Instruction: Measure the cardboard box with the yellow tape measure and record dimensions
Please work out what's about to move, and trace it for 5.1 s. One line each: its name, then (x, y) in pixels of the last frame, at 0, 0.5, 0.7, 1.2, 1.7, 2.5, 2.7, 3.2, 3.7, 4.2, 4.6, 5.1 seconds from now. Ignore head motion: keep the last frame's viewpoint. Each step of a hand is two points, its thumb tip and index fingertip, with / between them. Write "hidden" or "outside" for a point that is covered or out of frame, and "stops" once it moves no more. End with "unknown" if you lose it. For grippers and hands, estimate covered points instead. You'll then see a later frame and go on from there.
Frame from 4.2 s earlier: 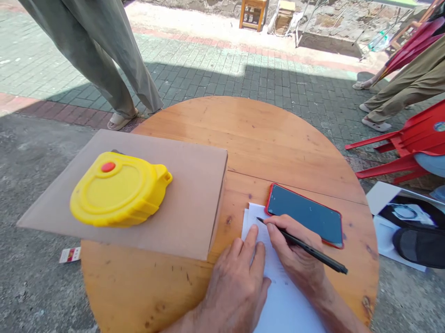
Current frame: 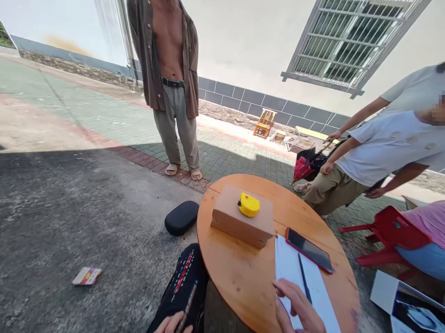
yellow tape measure: (249, 204) (248, 204) (282, 205) (293, 239) (299, 281) outside outside (334, 271) (322, 240) (318, 241) (316, 239) (325, 244)
brown cardboard box: (243, 216) (243, 216) (243, 216) (243, 220) (241, 242) (250, 247) stops
right hand: (275, 281)/(272, 264) (243, 207)/(248, 195) (285, 201)/(280, 198) (305, 237)/(294, 232) (316, 283)/(303, 271) outside outside (339, 272)/(336, 261) (323, 234)/(320, 233) (318, 235)/(315, 230) (320, 241)/(305, 231) (327, 244)/(306, 236)

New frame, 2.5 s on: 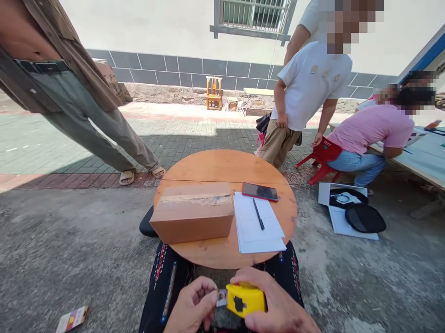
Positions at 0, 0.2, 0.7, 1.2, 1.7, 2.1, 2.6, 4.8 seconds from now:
yellow tape measure: (245, 300) (258, 275) (260, 199) (252, 180) (252, 181) (249, 181) (252, 181) hidden
left hand: (217, 289)/(214, 296) (186, 272)/(186, 279) (145, 207)/(148, 213) (159, 189)/(157, 196) (165, 188)/(164, 195) (165, 187)/(163, 196) (166, 187)/(164, 198) (168, 217)/(160, 207)
right hand: (249, 324)/(233, 285) (261, 293)/(249, 266) (258, 199)/(260, 191) (248, 176)/(251, 176) (248, 178)/(249, 175) (249, 182)/(242, 179) (250, 182)/(239, 183) unknown

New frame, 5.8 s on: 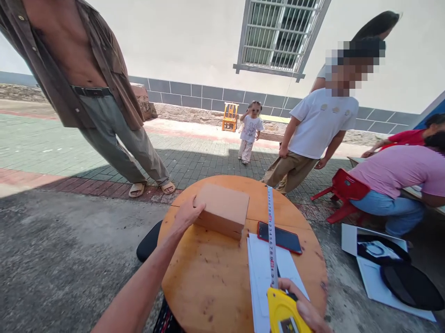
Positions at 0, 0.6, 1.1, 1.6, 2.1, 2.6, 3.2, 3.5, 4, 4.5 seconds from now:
yellow tape measure: (286, 314) (245, 299) (242, 304) (239, 309) outside outside (219, 216) stops
brown cardboard box: (220, 210) (220, 222) (220, 226) stops
left hand: (203, 205)/(197, 197) (199, 222)/(191, 211) (194, 235)/(193, 223) (192, 237)/(190, 224) (176, 238)/(177, 224) outside/(201, 315) (164, 314)/(172, 298) (185, 262)/(177, 241) (171, 288)/(174, 276) unknown
right hand: (294, 297)/(273, 291) (245, 270)/(235, 282) unknown

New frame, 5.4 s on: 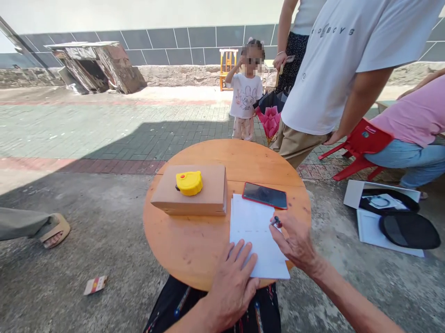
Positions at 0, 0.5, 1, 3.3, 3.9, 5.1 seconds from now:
black pen: (277, 222) (249, 258) (264, 197) (275, 196) (266, 207) (263, 203)
right hand: (273, 224)/(268, 223) (251, 268)/(244, 268) (266, 208)/(260, 203) (259, 199)/(253, 199) (252, 199)/(249, 200) (250, 198)/(247, 201)

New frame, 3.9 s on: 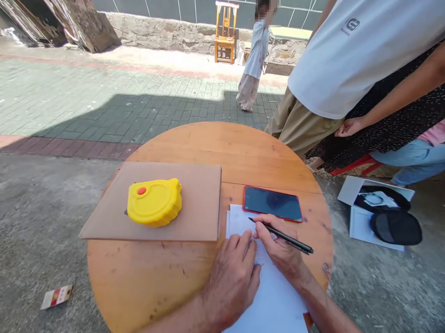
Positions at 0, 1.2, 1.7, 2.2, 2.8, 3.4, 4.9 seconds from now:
black pen: (281, 236) (273, 226) (271, 226) (271, 227) (274, 227) (273, 227) (280, 228)

